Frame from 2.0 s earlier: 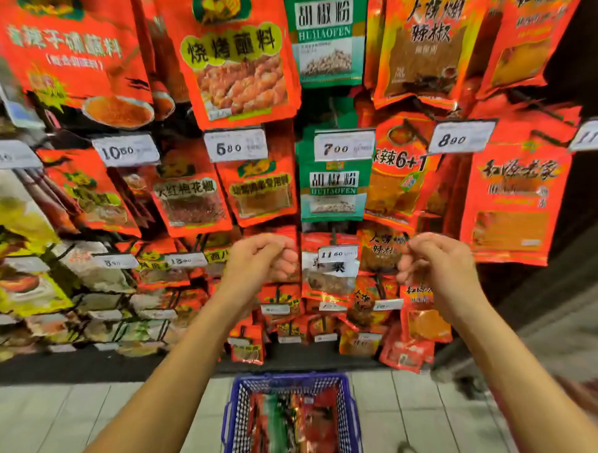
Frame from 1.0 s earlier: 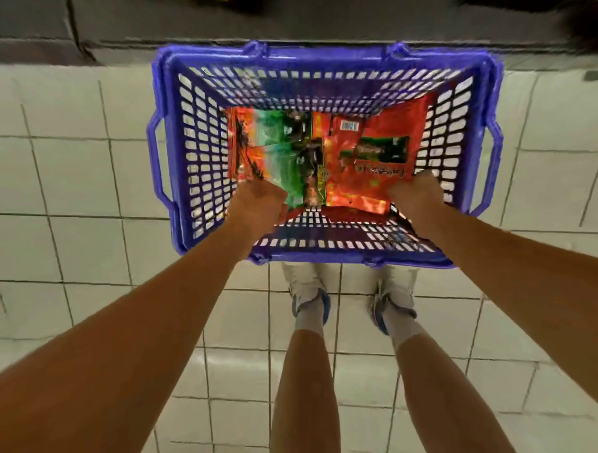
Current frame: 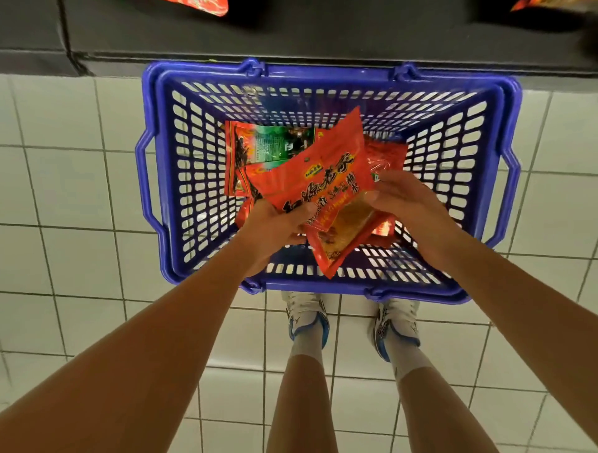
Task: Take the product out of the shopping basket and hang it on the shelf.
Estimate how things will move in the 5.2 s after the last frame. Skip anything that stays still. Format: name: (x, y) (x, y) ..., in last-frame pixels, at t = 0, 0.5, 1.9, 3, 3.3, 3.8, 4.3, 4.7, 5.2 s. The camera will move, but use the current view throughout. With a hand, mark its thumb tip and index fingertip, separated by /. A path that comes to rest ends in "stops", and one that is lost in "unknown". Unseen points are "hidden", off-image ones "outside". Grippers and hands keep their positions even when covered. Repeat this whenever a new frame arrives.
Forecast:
red Hongyuan Laojia spice packet: (327, 191) (374, 206) hidden hidden hidden hidden hidden hidden hidden
right hand: (363, 198)/(369, 182) (369, 217)/(369, 205) unknown

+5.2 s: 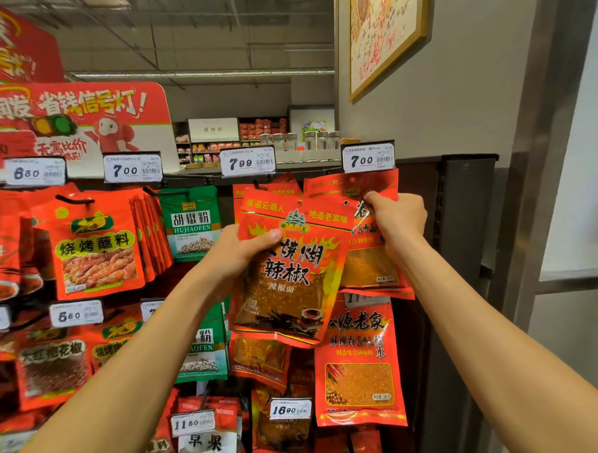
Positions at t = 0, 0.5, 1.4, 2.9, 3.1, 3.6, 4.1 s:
red Hongyuan Laojia spice packet: (364, 238) (388, 248) (395, 241) (332, 211) stops
flame-printed chili powder packet: (288, 268) (328, 258) (334, 252) (263, 247) (262, 241) (262, 246) (268, 229)
left hand: (285, 235)/(285, 233) (322, 227)/(318, 231) (325, 221)/(320, 225) (236, 193)/(245, 215) (240, 191)/(241, 207) (238, 209)/(235, 230) (247, 213)/(245, 225)
right hand: (367, 189)/(367, 204) (376, 197)/(375, 205) (376, 172)/(378, 197) (273, 194)/(278, 209) (276, 194)/(278, 206) (279, 215)/(287, 228) (283, 212)/(293, 219)

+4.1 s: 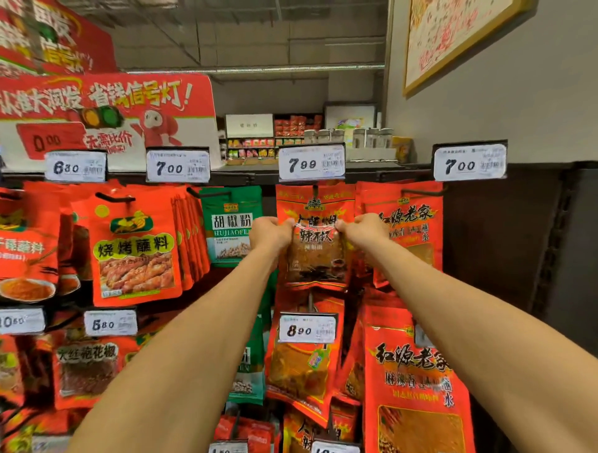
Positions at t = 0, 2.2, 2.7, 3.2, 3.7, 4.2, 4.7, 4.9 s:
left hand: (293, 218)/(290, 232) outside outside outside outside outside outside outside
right hand: (334, 220)/(344, 227) outside outside outside outside outside outside outside

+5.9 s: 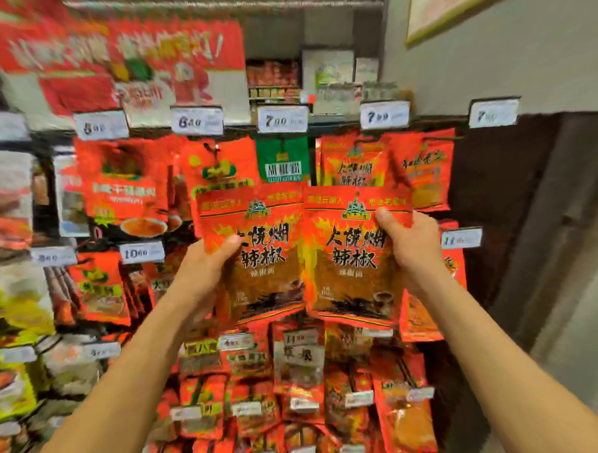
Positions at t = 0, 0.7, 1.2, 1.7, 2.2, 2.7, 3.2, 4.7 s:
flame-printed chili powder packet: (254, 257) (331, 228) (343, 222) (343, 222) (343, 226) (335, 226) (341, 220) (365, 196)
flame-printed chili powder packet: (355, 254) (391, 197) (393, 192) (395, 196) (391, 197) (356, 179) (364, 162) hidden
left hand: (237, 239)/(242, 245) (318, 195)/(320, 200) (333, 177)/(334, 187) (332, 176)/(332, 187) (334, 179)/(335, 187) (323, 185)/(326, 194) (327, 179)/(330, 189) (340, 165)/(347, 172)
right hand: (376, 207)/(372, 208) (398, 145)/(397, 162) (395, 138)/(393, 160) (391, 139)/(394, 164) (370, 152)/(378, 164) (365, 145)/(369, 156) (382, 161)/(385, 163) (378, 162)/(380, 175)

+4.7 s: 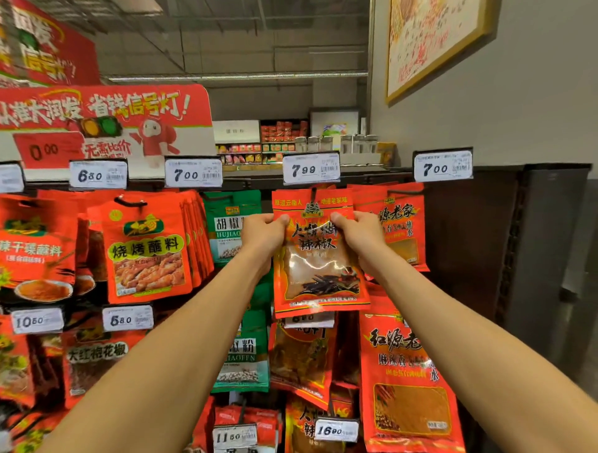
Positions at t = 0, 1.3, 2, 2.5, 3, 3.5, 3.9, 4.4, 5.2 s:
flame-printed chili powder packet: (318, 252) (317, 193) stops
red Hongyuan Laojia spice packet: hidden outside outside outside outside outside outside outside (195, 451)
left hand: (286, 217)/(293, 225) (136, 425)/(145, 434) outside outside outside outside outside outside (55, 440)/(57, 430)
right hand: (331, 214)/(334, 228) (276, 412)/(270, 425) outside outside outside outside outside outside (222, 379)/(210, 399)

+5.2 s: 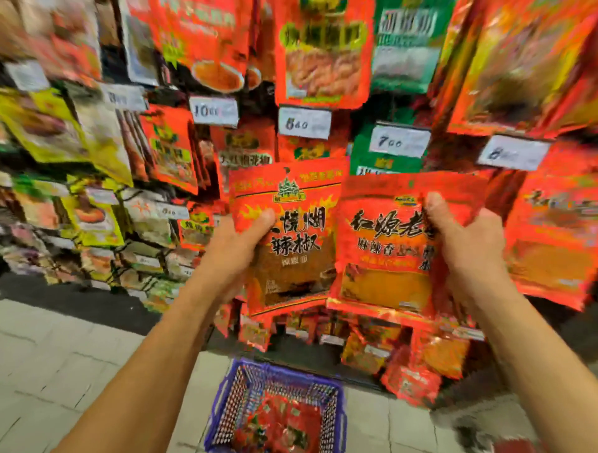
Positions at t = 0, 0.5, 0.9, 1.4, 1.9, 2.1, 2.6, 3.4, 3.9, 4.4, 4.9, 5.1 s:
flame-printed chili powder packet: (290, 238) (488, 148) (570, 119) (585, 109) (576, 112) (563, 110) (560, 90) (569, 85) (552, 80) (538, 70) (521, 89) (512, 81)
red Hongyuan Laojia spice packet: (397, 248) outside outside outside outside outside outside outside stops
left hand: (276, 215)/(282, 208) (487, 86)/(497, 94) outside/(597, 55) outside outside outside/(590, 48) outside/(592, 28) outside/(596, 16) outside/(571, 2) outside (512, 3)/(515, 34) (504, 5)/(498, 37)
right hand: (426, 197)/(420, 210) outside outside outside outside outside outside outside outside outside (591, 22)/(588, 49) (572, 19)/(556, 47)

